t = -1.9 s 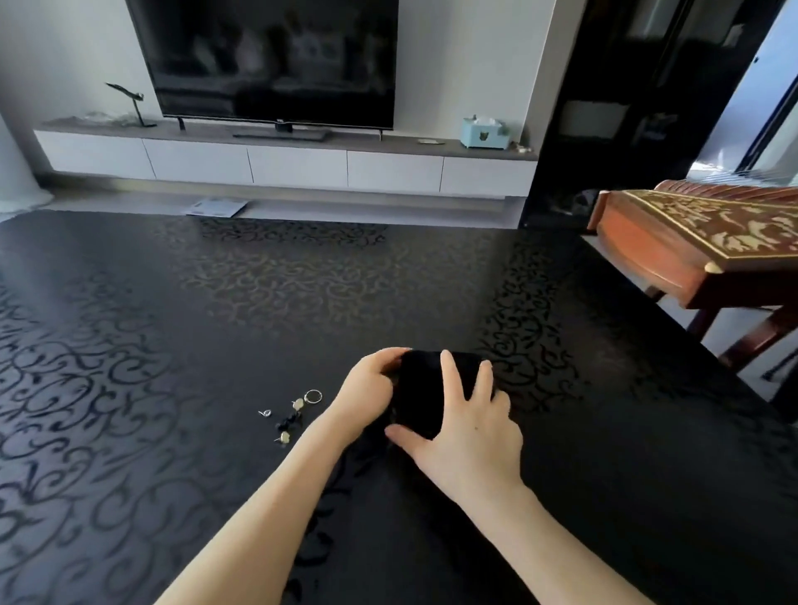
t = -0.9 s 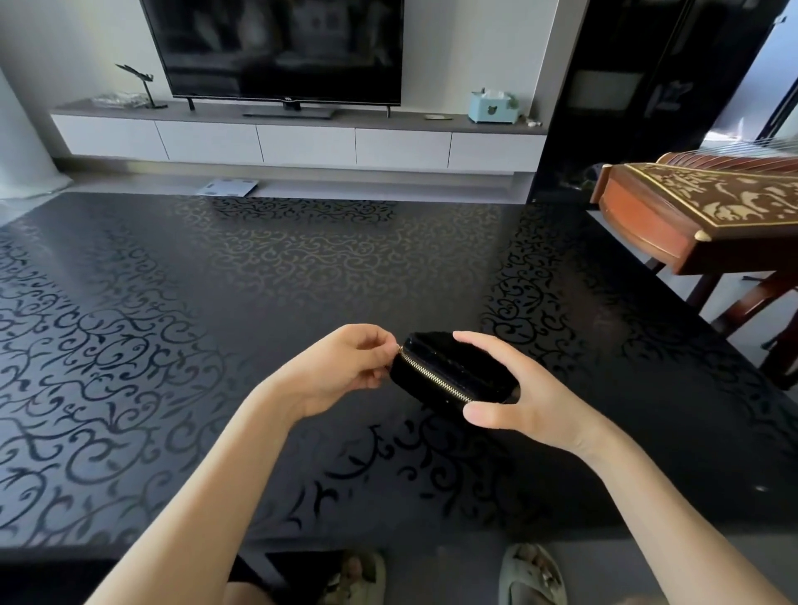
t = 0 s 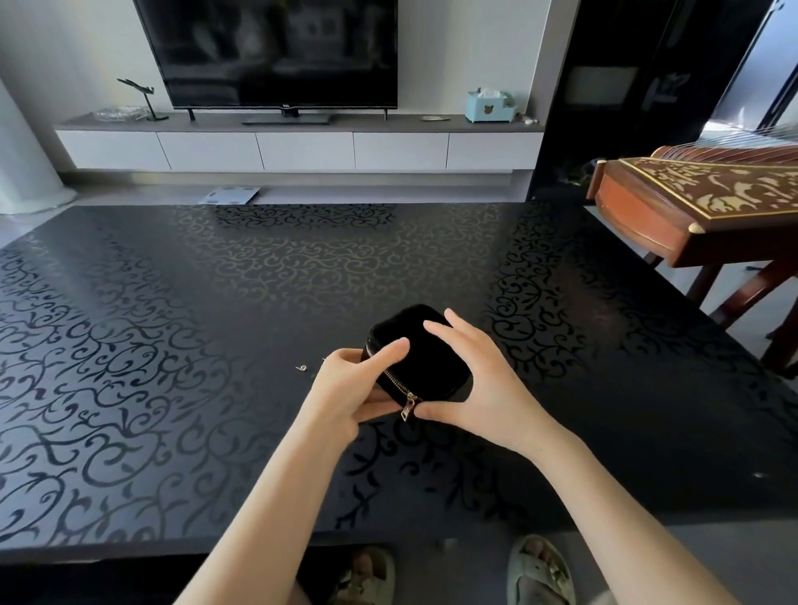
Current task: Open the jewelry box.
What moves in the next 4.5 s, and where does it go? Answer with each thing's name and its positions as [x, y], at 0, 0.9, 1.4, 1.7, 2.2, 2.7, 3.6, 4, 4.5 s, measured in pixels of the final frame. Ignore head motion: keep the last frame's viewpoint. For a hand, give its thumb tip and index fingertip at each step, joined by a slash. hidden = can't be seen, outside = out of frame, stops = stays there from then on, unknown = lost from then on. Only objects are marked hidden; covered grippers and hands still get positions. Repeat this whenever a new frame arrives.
black zippered jewelry box: [419, 357] [406, 336] [419, 360] [453, 431] [449, 409] [444, 406] [436, 372] [440, 374] [448, 356]
left hand: [409, 344]/[400, 357] [403, 331]/[381, 347] [395, 359]/[398, 355] [419, 422]/[441, 404] [428, 406]/[432, 395] [391, 322]/[410, 351] [402, 303]/[393, 320] [378, 293]/[408, 323] [416, 332]/[397, 313]
right hand: [411, 411]/[420, 318] [439, 373]/[447, 389] [478, 365]/[490, 365] [471, 354]/[477, 360] [455, 450]/[442, 357] [448, 373]/[457, 341] [448, 426]/[444, 351] [449, 322]/[469, 324] [457, 326]/[474, 309]

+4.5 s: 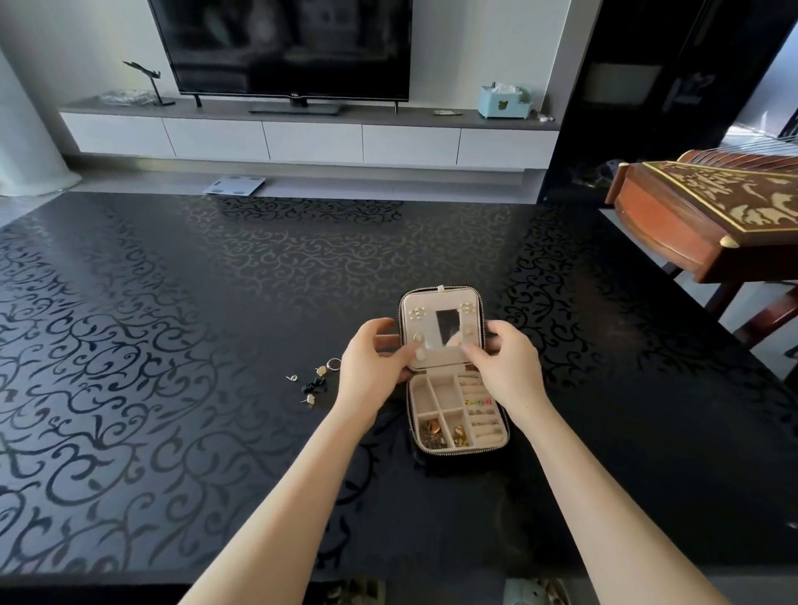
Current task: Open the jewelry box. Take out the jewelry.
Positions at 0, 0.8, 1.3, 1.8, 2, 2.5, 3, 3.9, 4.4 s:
black zippered jewelry box: [450, 373] [443, 363] [447, 359] [443, 336] [443, 335] stops
necklace with large silver pendant: [434, 439] hidden hidden [451, 457] [436, 455] [427, 451] stops
necklace with gold leaf charms: [431, 427] hidden hidden hidden hidden hidden [425, 376] [406, 451] [406, 451]
left hand: [416, 346]/[396, 323] [439, 449]/[425, 380] [443, 443]/[428, 373] [428, 406]/[413, 366] [428, 406]/[414, 364] [415, 402]/[414, 359] [416, 401]/[413, 359] stops
right hand: [462, 340]/[480, 320] [421, 419]/[424, 398] [420, 402]/[429, 391] [439, 434]/[444, 438] [429, 449]/[431, 422] [412, 379]/[410, 381] [425, 359]/[429, 375] [461, 360]/[452, 367] [452, 373]/[444, 360]

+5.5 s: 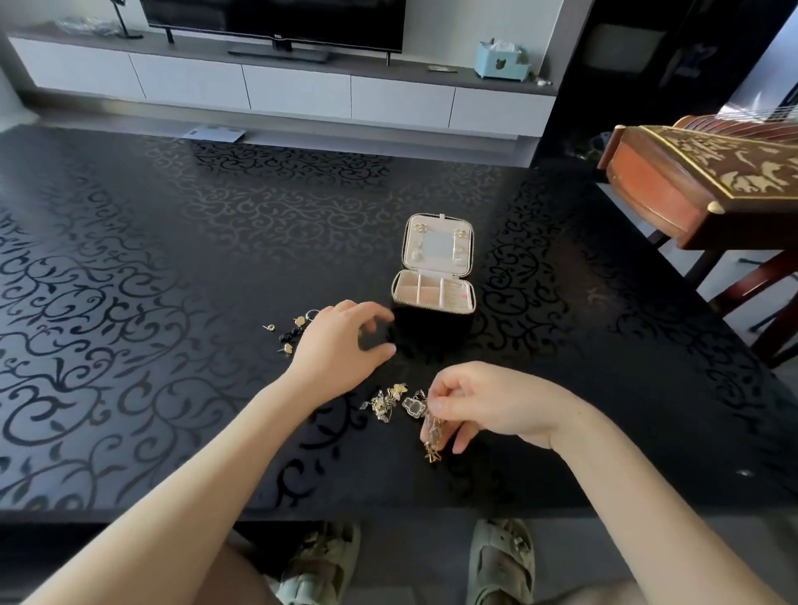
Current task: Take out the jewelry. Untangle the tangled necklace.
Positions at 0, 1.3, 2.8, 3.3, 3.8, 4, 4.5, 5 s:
tangled gold and silver chains: [433, 439] [415, 396] [386, 361] [373, 379] [385, 384] [405, 369] [397, 359] [398, 350]
left hand: [394, 343]/[394, 313] [400, 365]/[406, 354] [336, 311]/[347, 339] [362, 327]/[360, 356] [376, 333]/[374, 364] [358, 316]/[372, 344] [410, 356]/[411, 356] [376, 325]/[398, 327]
right hand: [428, 403]/[429, 418] [426, 372]/[414, 382] [435, 389]/[440, 408] [405, 357]/[391, 348] [398, 362]/[394, 368] [420, 343]/[420, 343] [399, 329]/[398, 331] [414, 317]/[406, 328]

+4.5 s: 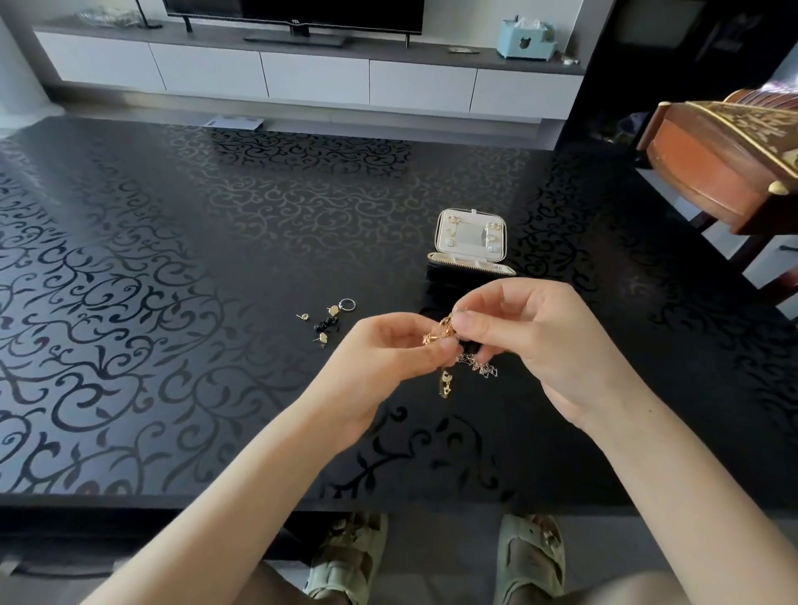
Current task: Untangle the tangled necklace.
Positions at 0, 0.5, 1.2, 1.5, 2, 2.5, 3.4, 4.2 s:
tangled gold and silver chains: [445, 349] [445, 340] [427, 335] [429, 332] [427, 356] [429, 359] [400, 408] [397, 408]
left hand: [458, 347]/[457, 346] [421, 314]/[444, 316] [407, 299]/[431, 305] [409, 296]/[429, 297] [423, 296]/[430, 303] [423, 299]/[424, 305] [380, 359]/[366, 375] [383, 395]/[390, 399]
right hand: [448, 318]/[448, 320] [462, 306]/[454, 317] [488, 283]/[526, 336] [510, 258]/[535, 311] [419, 337]/[419, 323] [439, 348]/[439, 358] [416, 379]/[423, 388] [403, 384]/[410, 398]

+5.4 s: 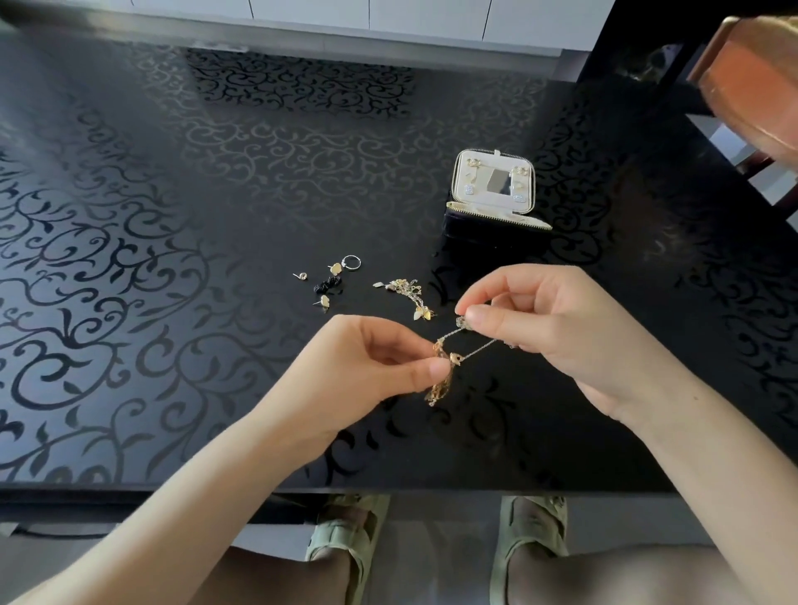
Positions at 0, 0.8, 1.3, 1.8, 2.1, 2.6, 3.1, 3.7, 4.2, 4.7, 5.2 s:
tangled gold and silver chains: [445, 362] [438, 374] [417, 379] [436, 348] [440, 353] [430, 341] [426, 352] [394, 306] [398, 382] [420, 397] [416, 406]
left hand: [461, 371]/[452, 368] [447, 345]/[448, 354] [427, 321]/[438, 338] [414, 296]/[414, 328] [446, 307]/[429, 332] [403, 275]/[429, 326] [396, 274]/[355, 328] [374, 266]/[327, 310] [373, 341]/[366, 358] [382, 386]/[385, 393] [412, 402]/[406, 397]
right hand: [459, 315]/[454, 322] [453, 336]/[444, 352] [417, 367]/[397, 339] [444, 318]/[449, 348] [478, 302]/[471, 341] [472, 305]/[470, 350] [468, 316]/[494, 346] [484, 306]/[470, 325] [450, 388]/[455, 401] [472, 401]/[483, 404] [445, 379]/[438, 384]

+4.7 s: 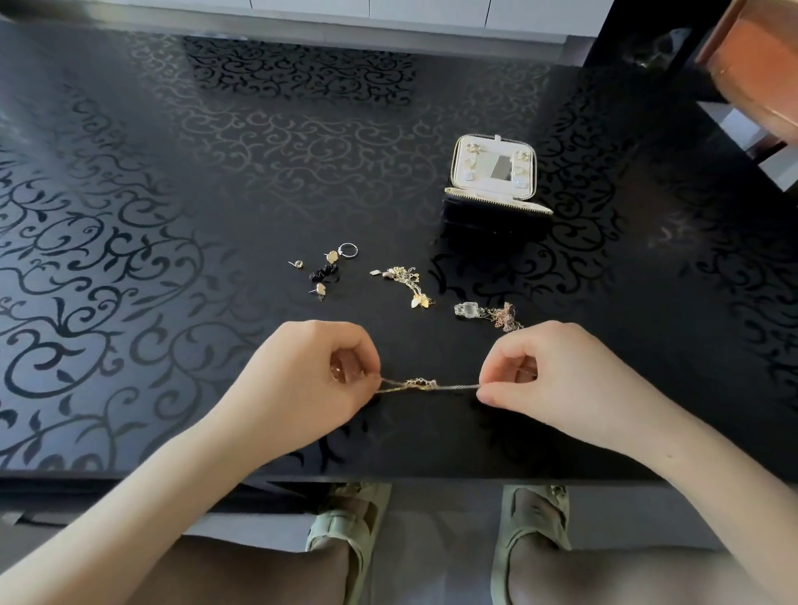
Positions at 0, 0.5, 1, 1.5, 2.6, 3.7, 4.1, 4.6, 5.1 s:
tangled gold and silver chains: [418, 384] [414, 394] [425, 391] [440, 388] [439, 355] [435, 347] [434, 335] [437, 351] [443, 356]
left hand: [380, 374]/[381, 380] [410, 389]/[403, 384] [410, 393]/[414, 389] [429, 378]/[424, 386] [417, 349]/[417, 360] [424, 349]/[422, 347] [426, 345]/[430, 352] [429, 338]/[439, 347] [452, 359]/[448, 361]
right hand: [471, 388]/[482, 392] [444, 366]/[436, 372] [427, 359]/[422, 369] [444, 357]/[427, 365] [471, 338]/[461, 336] [453, 331]/[453, 300] [470, 328]/[463, 277] [453, 319]/[457, 297] [454, 324]/[435, 326]

